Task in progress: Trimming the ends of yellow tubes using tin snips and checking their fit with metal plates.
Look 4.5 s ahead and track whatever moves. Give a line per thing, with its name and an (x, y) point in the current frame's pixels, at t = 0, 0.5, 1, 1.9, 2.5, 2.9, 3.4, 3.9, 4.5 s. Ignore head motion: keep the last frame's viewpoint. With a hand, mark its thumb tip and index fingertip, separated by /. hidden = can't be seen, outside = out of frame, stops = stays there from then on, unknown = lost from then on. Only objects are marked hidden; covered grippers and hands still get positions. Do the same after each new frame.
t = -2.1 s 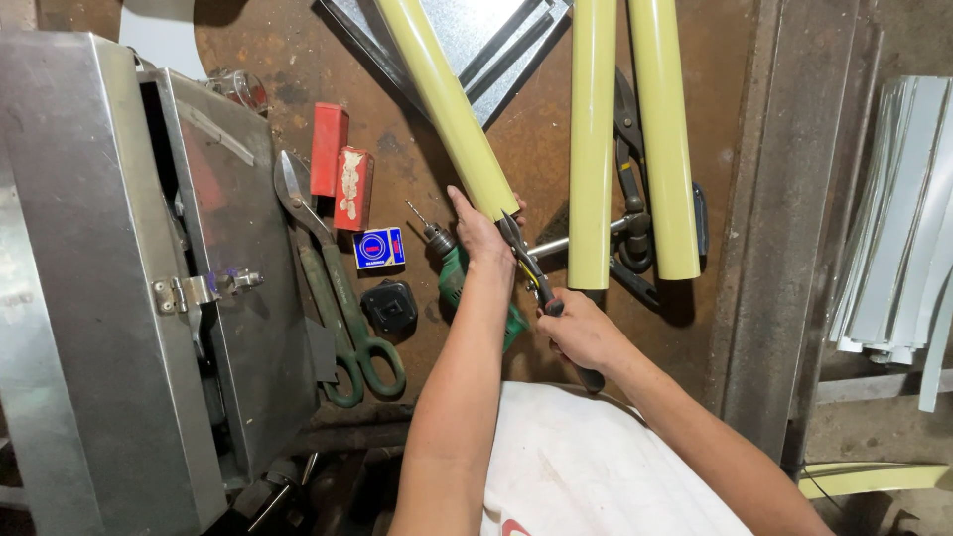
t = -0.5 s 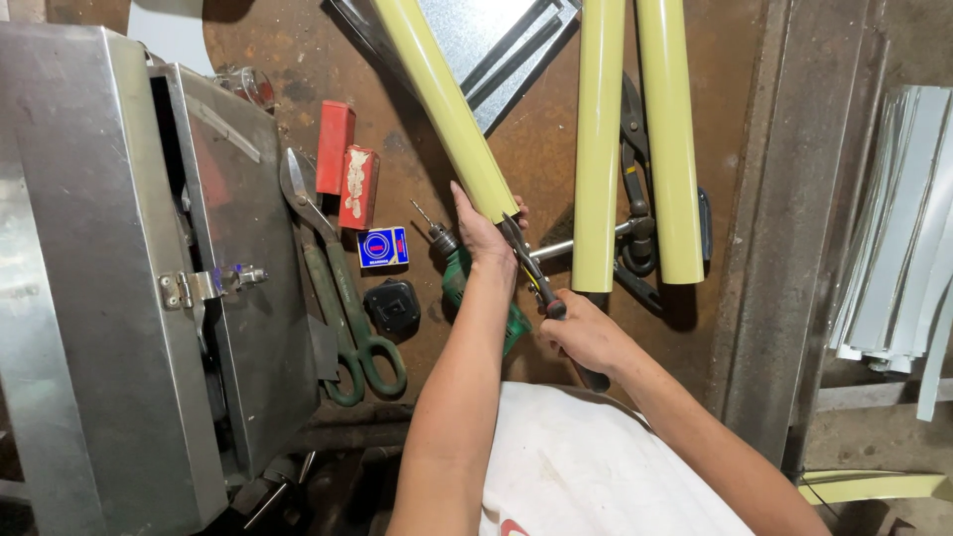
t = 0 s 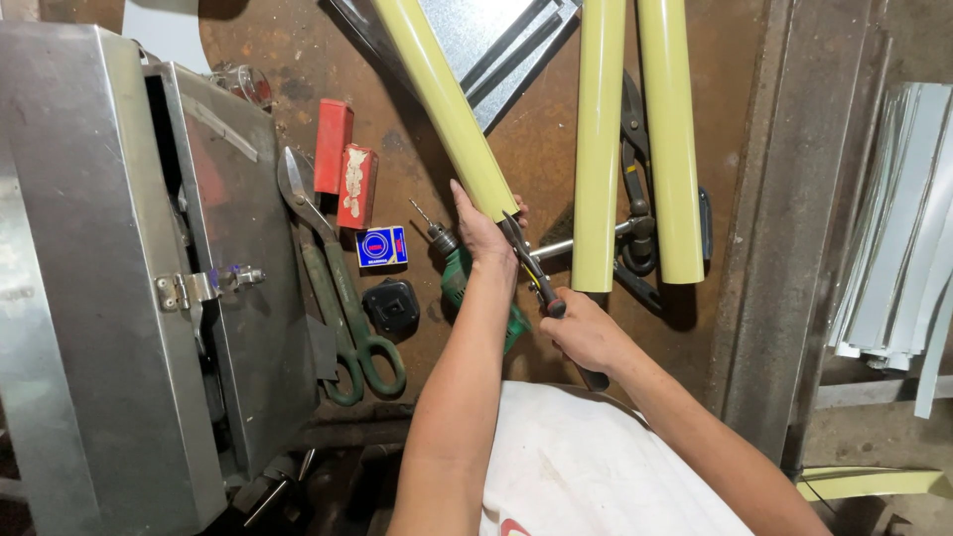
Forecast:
yellow tube: (442, 101) (444, 100) (442, 88) (319, 178) (186, 257) (180, 234) (211, 231) (227, 219) (215, 220)
red and black tin snips: (542, 289) (552, 293) (591, 336) (585, 354) (579, 370) stops
metal toolbox lid: (98, 280) (98, 280) (98, 280) (98, 280) outside outside outside stops
silver try square: hidden hidden hidden hidden (157, 233) (157, 233) (182, 205) (144, 237) (129, 254)
dark steel square: hidden hidden hidden hidden (166, 279) (166, 279) (166, 279) (83, 318) outside
left hand: (449, 184)/(501, 189) (446, 181)/(502, 188) (466, 169)/(499, 183) (216, 371)/(163, 372) outside outside (260, 290)/(203, 249) (162, 286)/(161, 288) (218, 278)/(207, 267)
right hand: (546, 327)/(546, 315) (562, 338)/(564, 327) (592, 371)/(621, 315) (363, 299)/(360, 303) (239, 380)/(235, 357) (263, 352)/(261, 331) (285, 350)/(291, 327) (292, 340)/(299, 311) (291, 326)/(299, 312)

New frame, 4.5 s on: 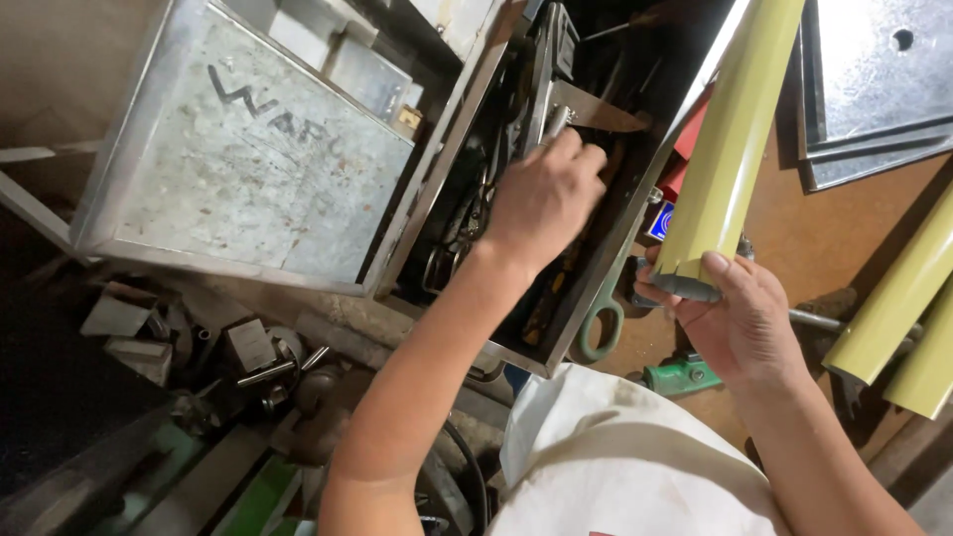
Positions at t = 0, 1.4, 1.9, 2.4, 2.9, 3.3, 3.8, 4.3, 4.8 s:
yellow tube: (734, 134) (781, 119) (795, 129) (784, 145) (756, 147) (729, 178) (697, 209) (705, 210) (717, 218)
dark steel square: (548, 82) (548, 82) (559, 70) (648, 136) (629, 177) (577, 168) (577, 168) (567, 91) (550, 84)
left hand: (586, 168)/(585, 153) (561, 206)/(560, 192) (532, 122)/(504, 81) (591, 163)/(582, 171) (630, 250)/(608, 205) (558, 178)/(513, 102) (582, 247)/(571, 135) (520, 171)/(547, 138) (509, 197)/(536, 176)
right hand: (722, 255)/(681, 244) (740, 247)/(701, 230) (749, 260)/(709, 239) (727, 285)/(691, 272) (701, 298)/(676, 279) (676, 311)/(655, 290) (657, 321)/(643, 297) (663, 326)/(647, 302) (672, 328)/(652, 305)

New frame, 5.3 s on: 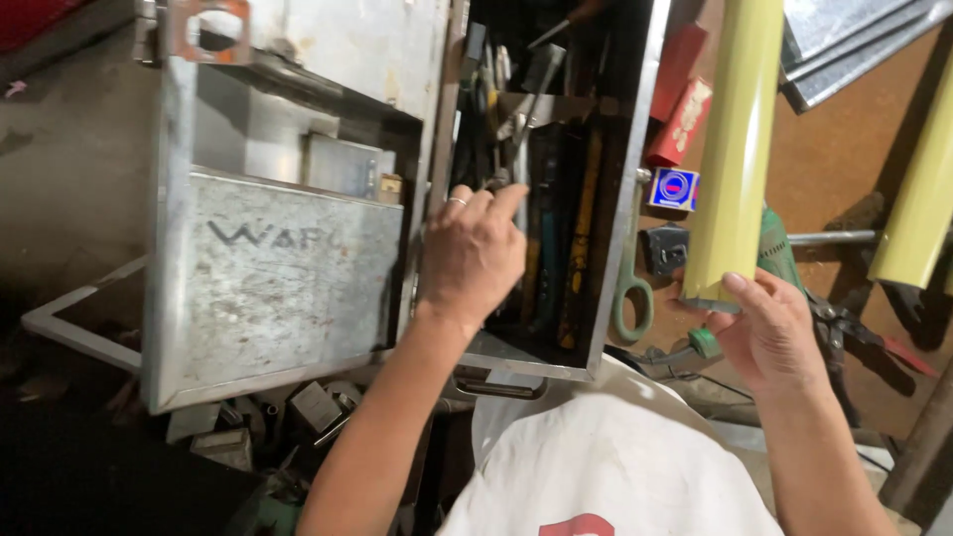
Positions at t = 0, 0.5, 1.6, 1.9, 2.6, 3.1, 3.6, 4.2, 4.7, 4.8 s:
yellow tube: (739, 141) (741, 108) (750, 59) (753, 68) (773, 71) (747, 68) (756, 58) (722, 63) (700, 61) (696, 57)
dark steel square: (529, 112) (539, 109) (497, 80) (505, 88) (525, 149) (634, 110) (625, 22) stops
left hand: (503, 218)/(520, 184) (557, 182)/(559, 160) (531, 127)/(535, 115) (561, 118)/(560, 111) (499, 177)/(491, 153) (613, 190)/(609, 168) (518, 158)/(458, 131) (606, 162)/(564, 127) (498, 78)/(486, 66) (493, 62)/(479, 52)
right hand: (736, 277)/(710, 257) (742, 258)/(710, 243) (760, 191)/(721, 185) (765, 196)/(726, 191) (772, 214)/(732, 206) (773, 214)/(723, 201) (767, 203)/(719, 192) (741, 211)/(694, 198) (719, 218)/(676, 200) (710, 218)/(672, 202)

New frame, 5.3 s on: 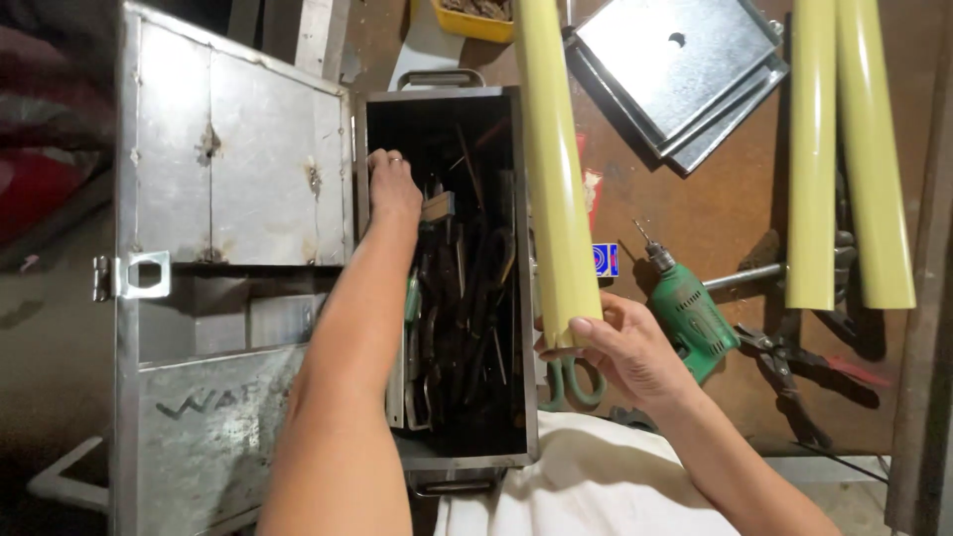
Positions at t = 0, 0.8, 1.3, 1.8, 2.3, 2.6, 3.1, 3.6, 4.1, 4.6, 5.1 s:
yellow tube: (552, 161) (657, 184) (764, 207) (786, 190) (705, 172) (703, 158) (719, 149) (728, 163) (734, 162) (742, 151) (733, 165)
yellow and black pliers: hidden (584, 232) (769, 290) (846, 265) (797, 333) (803, 336) (811, 336) (809, 334) (813, 333) (818, 334) (821, 351)
left hand: (397, 200)/(395, 182) (550, 260)/(579, 239) (788, 321)/(779, 322) (808, 268)/(830, 282) (715, 225)/(725, 246) (763, 226)/(726, 232) (765, 187)/(753, 196) (761, 190)/(758, 203) (770, 190)/(765, 208) (828, 236)/(775, 217) (797, 184)/(758, 190)
right hand: (581, 318)/(551, 299) (679, 343)/(645, 306) (813, 321)/(775, 315) (842, 287)/(809, 252) (807, 359)/(795, 361) (815, 370)/(803, 365) (820, 366)/(802, 363) (816, 362)/(804, 361) (822, 361)/(815, 363) (827, 365)/(837, 372) (834, 383)/(835, 385)

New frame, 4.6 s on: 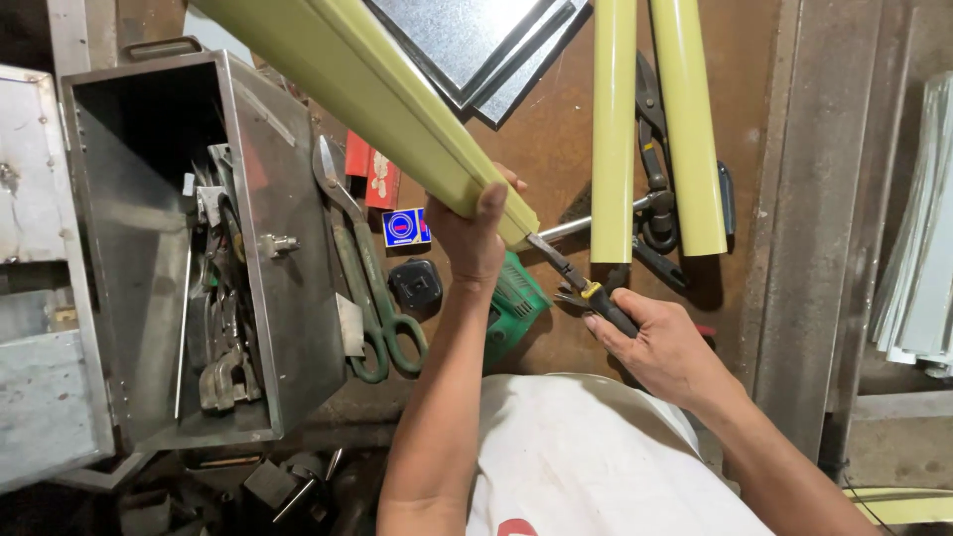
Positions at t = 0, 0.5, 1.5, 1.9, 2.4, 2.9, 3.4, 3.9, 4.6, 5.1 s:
yellow tube: (375, 97) (388, 112) (366, 101) (385, 108) (381, 93) (387, 97) (401, 103) (414, 101) (402, 101) (402, 103)
yellow and black pliers: (590, 290) (597, 308) (600, 311) (594, 302) (587, 299) (595, 305) (596, 300) (597, 300) (613, 317) (607, 313)
left hand: (491, 186)/(478, 166) (453, 129)/(461, 137) (443, 125)/(452, 129) (431, 127)/(456, 134) (478, 151)/(480, 145) (429, 109)/(453, 126) (430, 104)/(461, 128) (447, 112)/(472, 131) (409, 117)/(452, 94) (406, 119)/(454, 99)
right hand: (591, 323)/(610, 330) (601, 343)/(609, 344) (603, 345)/(611, 344) (597, 336)/(602, 332) (595, 332)/(610, 337) (599, 340)/(606, 340) (599, 335)/(602, 333) (598, 335)/(598, 335) (615, 352)/(607, 346) (609, 351)/(614, 351)

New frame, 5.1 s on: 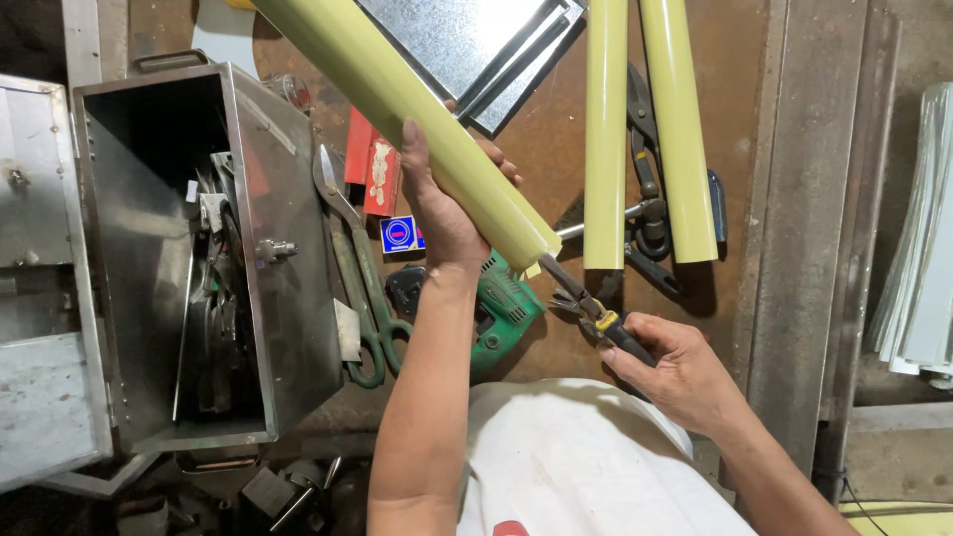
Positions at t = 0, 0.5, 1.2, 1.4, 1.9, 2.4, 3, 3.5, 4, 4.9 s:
yellow tube: (402, 112) (477, 83) (430, 113) (431, 112) (426, 95) (406, 113) (420, 101) (393, 109) (403, 107) (398, 113)
yellow and black pliers: (605, 319) (596, 301) (599, 306) (602, 307) (587, 303) (597, 304) (588, 295) (591, 305) (587, 298) (584, 293)
left hand: (405, 127)/(454, 108) (535, 160)/(518, 149) (411, 110)/(454, 117) (415, 112)/(461, 119) (454, 121)/(445, 108) (383, 117)/(461, 137) (431, 124)/(460, 126) (395, 124)/(448, 137) (412, 128)/(446, 131) (403, 116)/(436, 121)
right hand: (607, 356)/(612, 356) (598, 339)/(612, 351) (600, 340)/(605, 347) (600, 338)/(597, 339) (591, 333)/(599, 342) (599, 338)/(595, 338) (589, 328)/(592, 331) (595, 334)/(591, 335) (588, 328)/(592, 327) (584, 323)/(582, 321)

